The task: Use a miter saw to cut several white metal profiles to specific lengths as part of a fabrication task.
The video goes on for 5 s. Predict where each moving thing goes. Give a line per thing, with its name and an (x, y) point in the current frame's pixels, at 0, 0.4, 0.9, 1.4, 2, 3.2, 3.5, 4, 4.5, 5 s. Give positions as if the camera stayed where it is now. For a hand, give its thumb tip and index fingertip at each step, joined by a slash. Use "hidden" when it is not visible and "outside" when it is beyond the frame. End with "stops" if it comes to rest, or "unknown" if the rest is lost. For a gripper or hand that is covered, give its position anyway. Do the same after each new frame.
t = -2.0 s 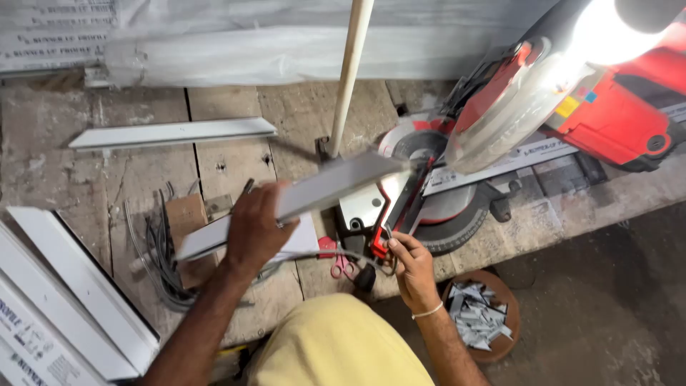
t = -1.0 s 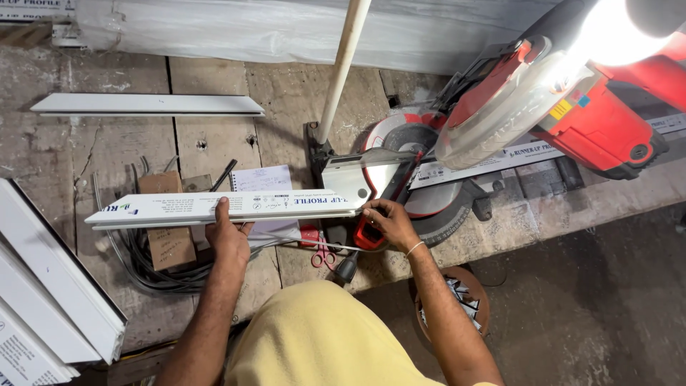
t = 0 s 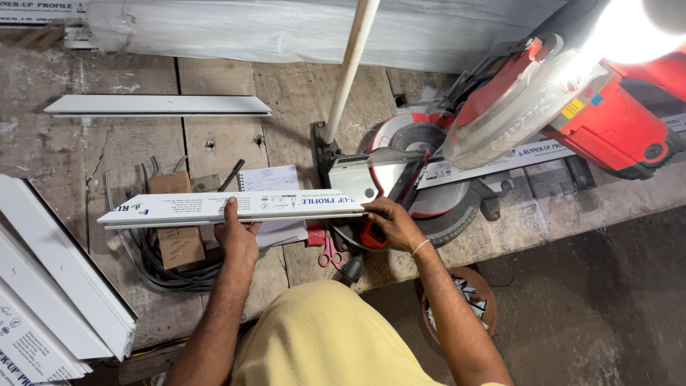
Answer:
white mitered profile: (232, 208) (237, 207) (239, 204) (237, 207) (244, 214) (265, 211) (263, 212) (264, 211) (244, 215) (247, 214)
gray rubber gasket strip: (343, 236) (350, 238) (383, 225) (360, 217) (341, 226) hidden hidden hidden hidden hidden
left hand: (232, 199)/(235, 202) (232, 199)/(232, 202) (235, 198)/(232, 201) (235, 199)/(238, 204) (243, 212)/(242, 213) (268, 221)/(265, 200) (266, 219)/(265, 200) (264, 218)/(268, 200) (259, 227)/(254, 202) (262, 228)/(255, 201)
right hand: (367, 216)/(362, 208) (368, 213)/(373, 203) (311, 245)/(311, 220) (318, 247)/(318, 225) (297, 250)/(295, 231) (304, 238)/(305, 225) (276, 244)/(277, 231) (290, 243)/(289, 231) (284, 243)/(285, 231) (283, 240)/(285, 231)

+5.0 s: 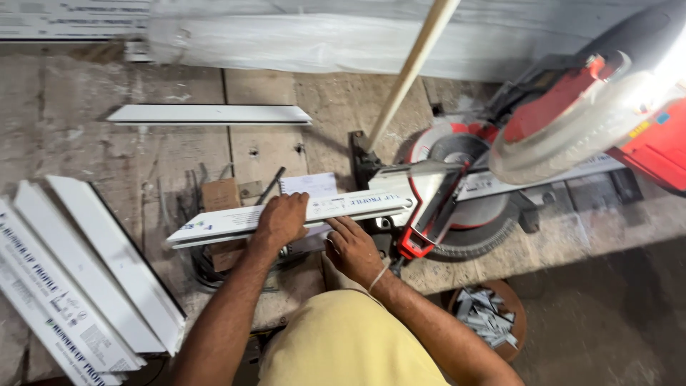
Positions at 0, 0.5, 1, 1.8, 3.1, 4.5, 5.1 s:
white mitered profile: (292, 216) (70, 97) (197, 98) (213, 133) (209, 129) (216, 138) (222, 130)
left hand: (305, 230)/(300, 203) (145, 112)/(108, 76) (214, 109)/(202, 82) (224, 147)/(226, 102) (118, 130)/(107, 124) (125, 139)/(115, 136) (206, 259)/(194, 263)
right hand: (328, 243)/(330, 234) (359, 262)/(362, 255) (354, 259)/(357, 250) (352, 255)/(355, 246) (306, 134)/(324, 120) (299, 138)/(319, 123) (291, 261)/(282, 250)

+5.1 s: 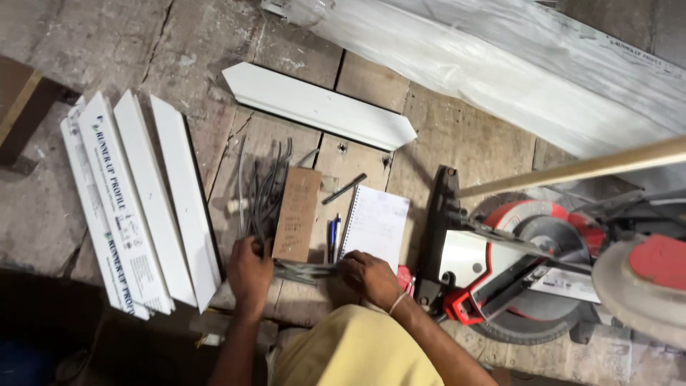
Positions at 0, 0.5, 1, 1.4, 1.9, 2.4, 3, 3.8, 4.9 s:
white mitered profile: (188, 202) (188, 202) (188, 202) (205, 199) (298, 229) (308, 230) (388, 144) (352, 237) (363, 227)
gray rubber gasket strip: hidden (328, 279) (395, 315) (460, 309) (448, 302) (457, 318) (495, 327) (495, 342) (441, 315)
left hand: (268, 242)/(256, 242) (252, 248)/(255, 248) (362, 298)/(365, 296) (232, 234)/(201, 224) (303, 250)/(327, 240) (298, 255)/(342, 234) (350, 290)/(335, 268) (395, 271)/(392, 252) (428, 299)/(422, 296)
right hand: (347, 279)/(342, 264) (357, 284)/(357, 271) (463, 271)/(441, 254) (476, 305)/(463, 288) (443, 303)/(440, 281) (436, 310)/(433, 293) (475, 315)/(472, 299) (454, 288)/(448, 288) (450, 315)/(451, 307)

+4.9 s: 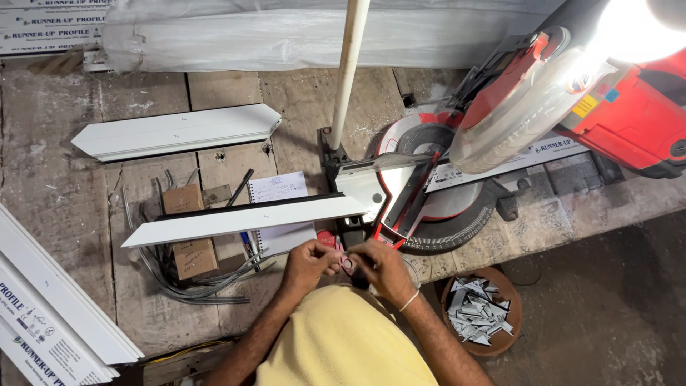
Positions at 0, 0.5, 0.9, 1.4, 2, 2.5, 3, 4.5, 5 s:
white mitered profile: (247, 219) (248, 219) (250, 219) (250, 218) (250, 219) (251, 217) (254, 216) (263, 220) (266, 218)
gray rubber gasket strip: (352, 263) (392, 259) (392, 259) (396, 260) (397, 258) (425, 234) (396, 227) (365, 216) hidden
left hand: (337, 255)/(334, 255) (289, 220)/(296, 195) (290, 224)/(296, 198) (292, 225)/(296, 199) (290, 223)/(295, 203) (291, 224)/(293, 206) (292, 218)/(295, 203) (298, 215)/(300, 207) (298, 212)/(301, 202)
right hand: (354, 257)/(353, 250) (379, 212)/(380, 208) (377, 213)/(376, 210) (378, 216)/(371, 207) (375, 215)/(369, 198) (356, 236)/(356, 214) (311, 251)/(309, 233) (322, 254)/(327, 240) (302, 255)/(306, 243)

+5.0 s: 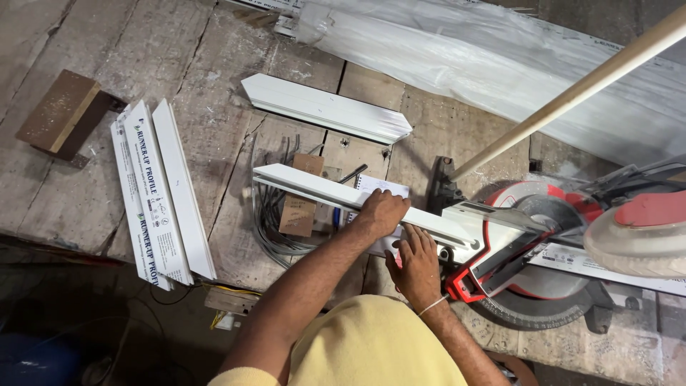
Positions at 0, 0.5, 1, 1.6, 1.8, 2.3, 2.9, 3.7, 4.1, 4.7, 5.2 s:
white mitered profile: (364, 206) (351, 202) (350, 203) (314, 128) (347, 205) (364, 218) (364, 218) (356, 213) stops
gray rubber gasket strip: hidden hidden hidden hidden hidden (336, 255) (375, 252) (444, 283) stops
left hand: (394, 214)/(399, 206) (388, 213)/(393, 207) (384, 224)/(391, 209) (336, 132)/(317, 111) (333, 195)/(335, 193) (332, 257)/(334, 238) (358, 265)/(354, 258) (391, 241)/(406, 203) stops
right hand: (390, 254)/(398, 245) (388, 255)/(396, 243) (391, 254)/(400, 245) (404, 274)/(417, 260) (400, 266)/(415, 250) (402, 283)/(406, 273) (395, 275)/(392, 268) (492, 277)/(492, 270) (491, 257)/(491, 255) (487, 253)/(484, 250) (478, 258)/(474, 251)

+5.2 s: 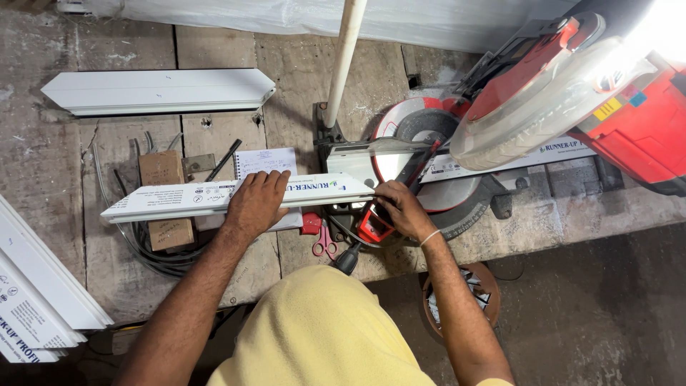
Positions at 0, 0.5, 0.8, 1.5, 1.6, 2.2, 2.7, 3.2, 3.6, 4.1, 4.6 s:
white mitered profile: (240, 196) (238, 196) (239, 195) (244, 193) (246, 194) (249, 197) (254, 195) (257, 194) (253, 196) (249, 195) (247, 197)
gray rubber gasket strip: (356, 238) (355, 238) (396, 220) (397, 218) (385, 222) (397, 214) (388, 212) (329, 204) hidden hidden hidden
left hand: (285, 211)/(283, 172) (283, 212)/(282, 174) (283, 210)/(281, 178) (286, 210)/(281, 177) (289, 209)/(283, 176) (288, 212)/(282, 178) (287, 210)/(283, 180) (278, 198)/(282, 177) (285, 212)/(283, 179) (283, 195)/(285, 178) (281, 194)/(285, 176)
right hand: (377, 201)/(372, 195) (369, 217)/(369, 201) (338, 226)/(340, 211) (332, 227)/(336, 214) (307, 234)/(310, 217) (318, 232)/(326, 224) (321, 231)/(330, 226) (273, 241)/(281, 230) (277, 236)/(284, 229) stops

